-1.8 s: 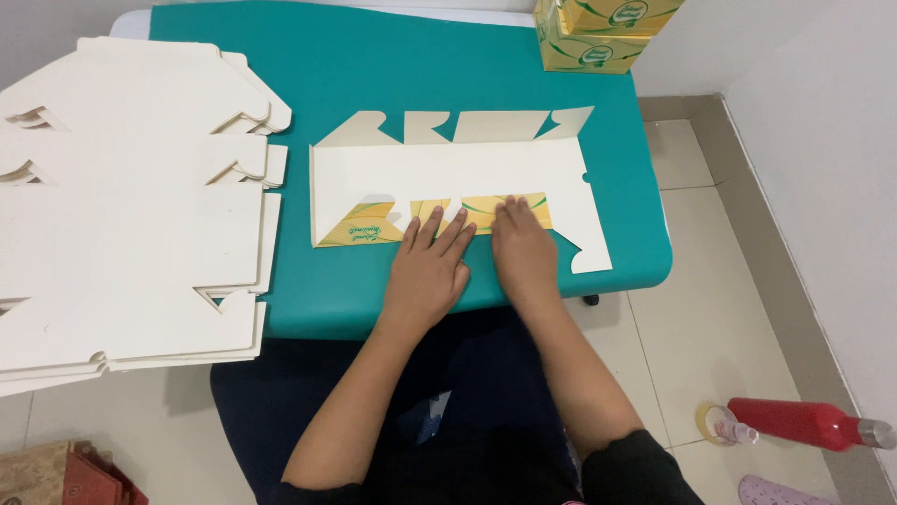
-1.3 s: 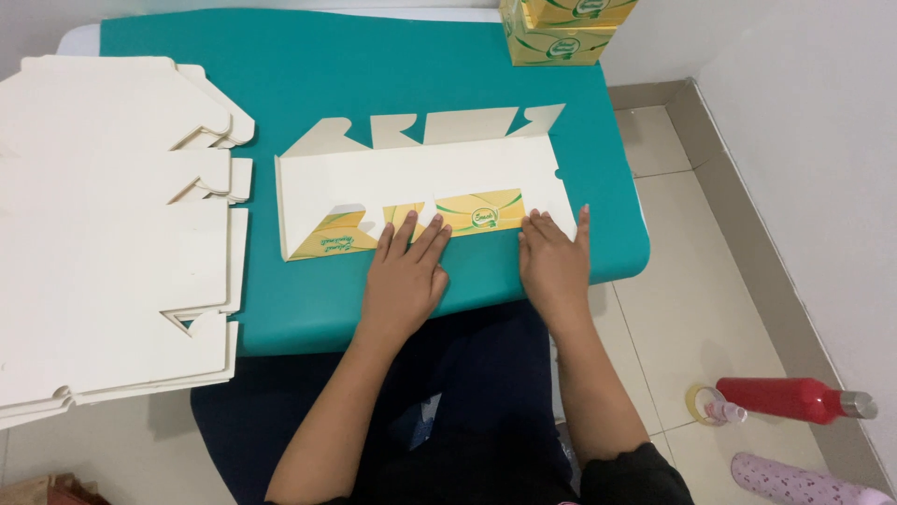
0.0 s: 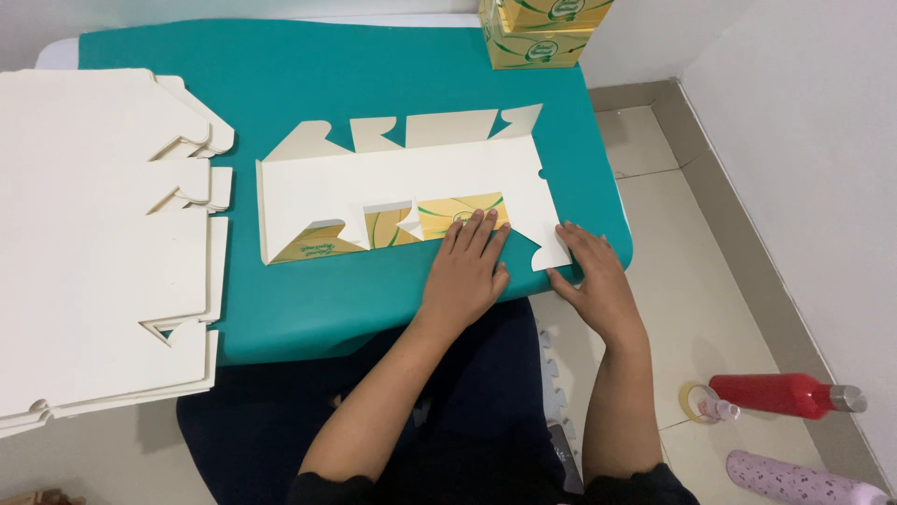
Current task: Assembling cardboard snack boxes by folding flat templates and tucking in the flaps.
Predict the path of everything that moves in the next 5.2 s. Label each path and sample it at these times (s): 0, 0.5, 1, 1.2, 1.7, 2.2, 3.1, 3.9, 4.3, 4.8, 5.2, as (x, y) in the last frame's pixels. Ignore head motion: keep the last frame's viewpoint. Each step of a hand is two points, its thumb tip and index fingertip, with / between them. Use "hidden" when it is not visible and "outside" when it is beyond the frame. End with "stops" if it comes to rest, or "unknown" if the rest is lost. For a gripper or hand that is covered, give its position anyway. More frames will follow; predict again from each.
yellow cardboard snack box: (404, 184) (404, 187) (399, 184) (402, 184) (403, 181) (401, 178) (386, 110) (373, 89) (369, 87) stops
left hand: (501, 263)/(507, 225) (502, 264)/(517, 220) (508, 256)/(511, 221) (512, 256)/(510, 218) (510, 257)/(503, 224) (506, 253)/(502, 221) (425, 157)/(438, 147) (427, 127)/(435, 106) (417, 125)/(409, 115) (419, 123)/(415, 115) (351, 127)/(353, 117)
right hand: (549, 274)/(556, 229) (531, 216)/(567, 191) (539, 228)/(538, 218) (530, 209)/(539, 202) (507, 169)/(504, 122) (515, 161)/(509, 118) (482, 156)/(475, 135) (460, 116)/(454, 96) (465, 112)/(452, 104) (454, 114)/(436, 103) (452, 108)/(437, 98)

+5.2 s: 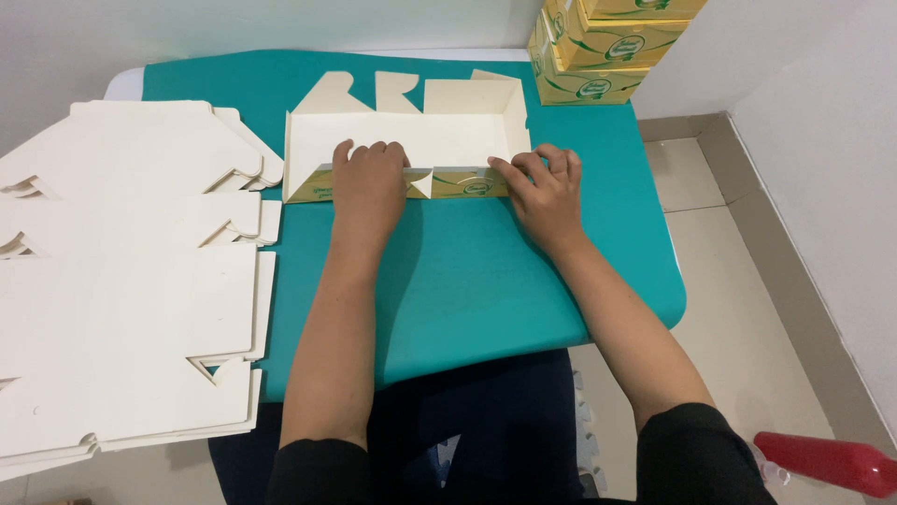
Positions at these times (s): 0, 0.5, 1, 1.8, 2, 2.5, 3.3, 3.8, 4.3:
yellow cardboard snack box: (415, 137) (427, 123) (437, 119) (445, 122) (458, 123) (461, 138) (479, 123) stops
left hand: (393, 179)/(395, 169) (437, 174)/(454, 152) (463, 182)/(488, 151) (477, 184)/(492, 174) (470, 182)/(464, 185) (508, 213)/(469, 182) (446, 193)/(443, 185) stops
right hand: (504, 167)/(489, 158) (505, 171)/(495, 166) (508, 172)/(495, 168) (558, 146)/(549, 125) (578, 140)/(570, 117) (517, 186)/(524, 176) (486, 189)/(485, 178) (497, 176)/(499, 170) (487, 181)/(469, 167)

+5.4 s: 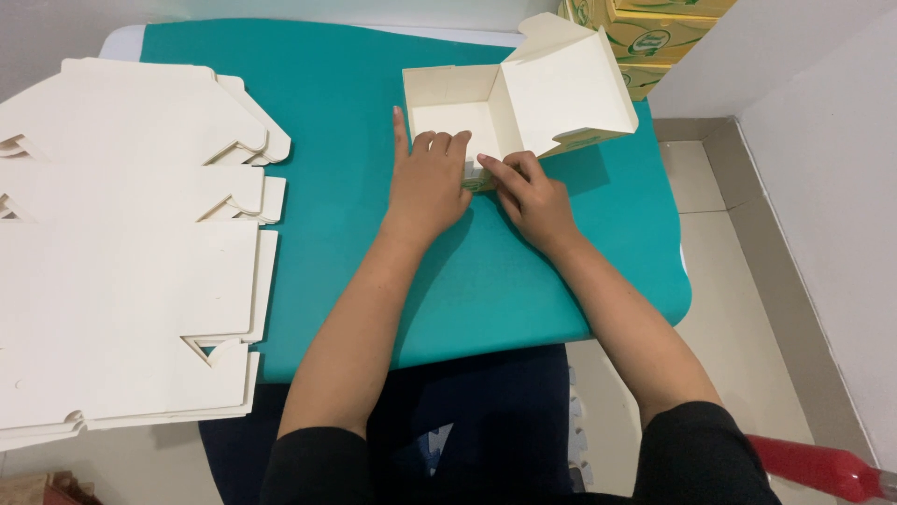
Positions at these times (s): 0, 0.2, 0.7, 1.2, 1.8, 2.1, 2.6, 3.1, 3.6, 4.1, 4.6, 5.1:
yellow cardboard snack box: (502, 111) (501, 112) (484, 149) (482, 156) (493, 157) (493, 161) (493, 165) (494, 165) (489, 157) (486, 155) stops
left hand: (455, 183)/(463, 135) (467, 189)/(469, 141) (385, 96)/(388, 77) (419, 118)/(422, 80) (453, 137)/(438, 92) (439, 143)/(439, 84) (433, 146)/(439, 88) (428, 150)/(441, 88) (428, 148)/(448, 93) (473, 184)/(451, 108) (467, 170)/(450, 116) (446, 178)/(411, 106)
right hand: (498, 178)/(479, 157) (497, 179)/(480, 157) (526, 176)/(525, 181) (556, 153)/(555, 116) (563, 160)/(564, 130) (562, 169)/(569, 120) (554, 188)/(564, 126) (555, 190)/(564, 128) (537, 174)/(556, 117) (534, 179)/(529, 138) (526, 183)/(515, 157) (527, 177)/(542, 114)

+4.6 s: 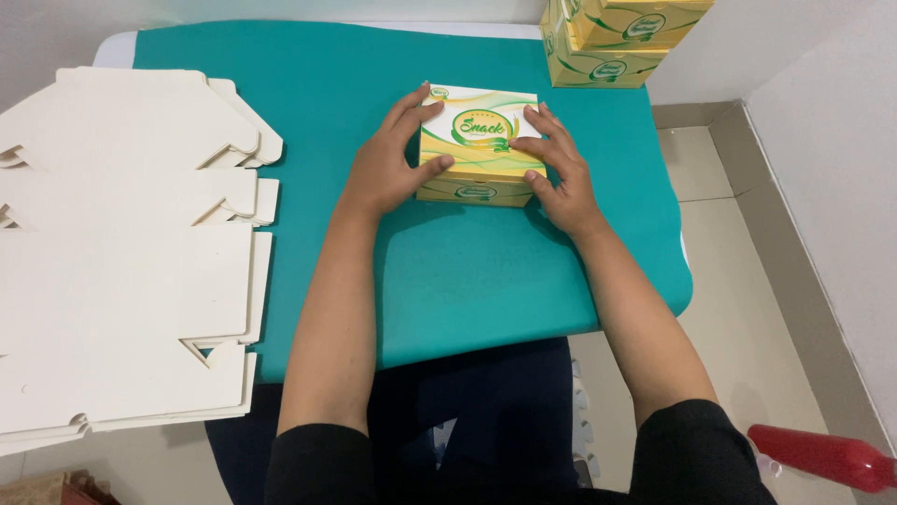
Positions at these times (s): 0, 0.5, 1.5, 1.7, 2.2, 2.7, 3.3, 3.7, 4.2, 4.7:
yellow cardboard snack box: (479, 143) (476, 142) (480, 143) (490, 138) (507, 44) (513, 21) (512, 22) (511, 23) (512, 23) (502, 37)
left hand: (460, 162)/(442, 107) (441, 170)/(403, 98) (440, 167)/(396, 151) (477, 197)/(421, 160) (475, 102)/(443, 59) (487, 85)/(454, 42) (486, 93)/(452, 44) (485, 95)/(452, 45) (486, 97)/(452, 45) (426, 89)/(388, 71)
right hand: (520, 172)/(509, 145) (523, 166)/(536, 100) (501, 186)/(537, 121) (525, 183)/(524, 142) (547, 89)/(537, 59) (532, 76)/(552, 35) (530, 87)/(559, 31) (529, 90)/(557, 32) (527, 91)/(562, 32) (535, 71)/(568, 11)

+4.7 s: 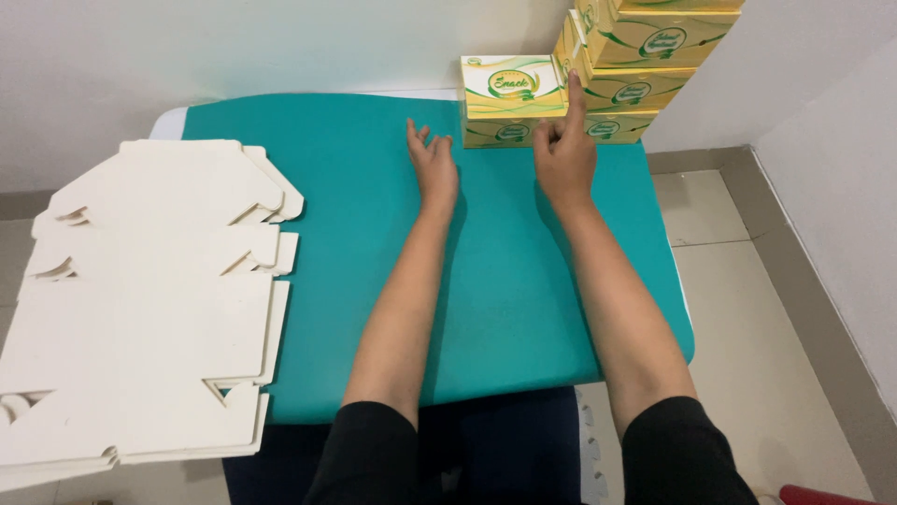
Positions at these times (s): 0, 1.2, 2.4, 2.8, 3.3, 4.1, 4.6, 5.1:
flat cardboard snack box template: (151, 288) (167, 274) (155, 268) (111, 291) (436, 296) (468, 272) stops
left hand: (445, 140)/(410, 123) (116, 429)/(68, 357) (56, 412)/(45, 404) (189, 444)/(157, 399) (224, 469)/(202, 438) (488, 396)/(459, 325) (472, 405)/(448, 338) (470, 399)/(450, 339)
right hand: (547, 127)/(578, 76) (236, 427)/(219, 381) (201, 386)/(164, 376) (177, 367)/(136, 366) (544, 427)/(508, 399) outside (460, 397)/(476, 341) (465, 397)/(455, 356)

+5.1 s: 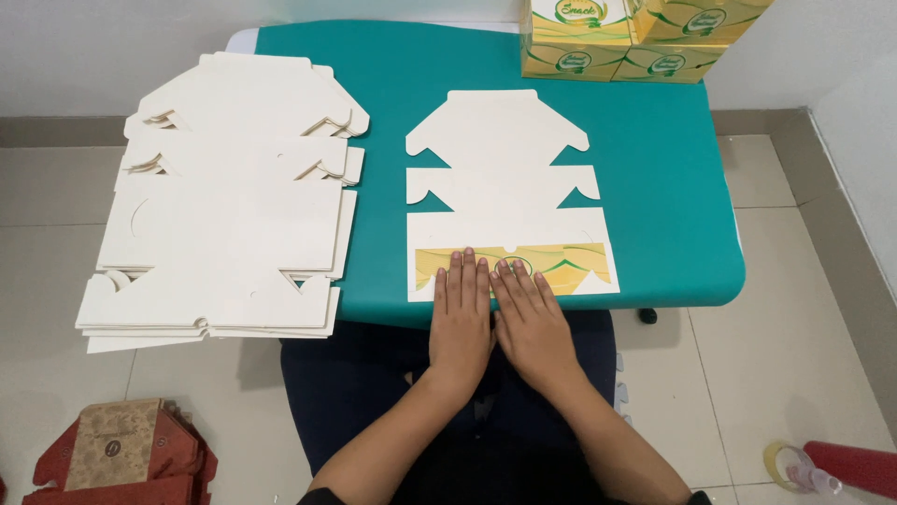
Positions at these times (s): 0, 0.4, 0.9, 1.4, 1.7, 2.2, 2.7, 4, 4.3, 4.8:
flat cardboard snack box template: (502, 201) (501, 199) (494, 204) (494, 192) (497, 192) (496, 196) (495, 196) (539, 185) (544, 175) (564, 177)
left hand: (499, 323)/(482, 263) (488, 309)/(484, 262) (520, 345)/(534, 325) (534, 303)/(501, 246) (536, 304)/(499, 247) (526, 314)/(495, 250) (498, 319)/(455, 255) (441, 207)/(429, 161) (449, 186)/(448, 154) (465, 213)/(459, 165)
right hand: (497, 312)/(489, 272) (537, 300)/(539, 264) (564, 262)/(551, 242) (524, 179)/(507, 163) (523, 245)/(509, 232) (518, 259)/(509, 249) (490, 261)/(479, 253) (609, 246)/(639, 204) (548, 251)/(556, 216) (582, 247)/(582, 230)

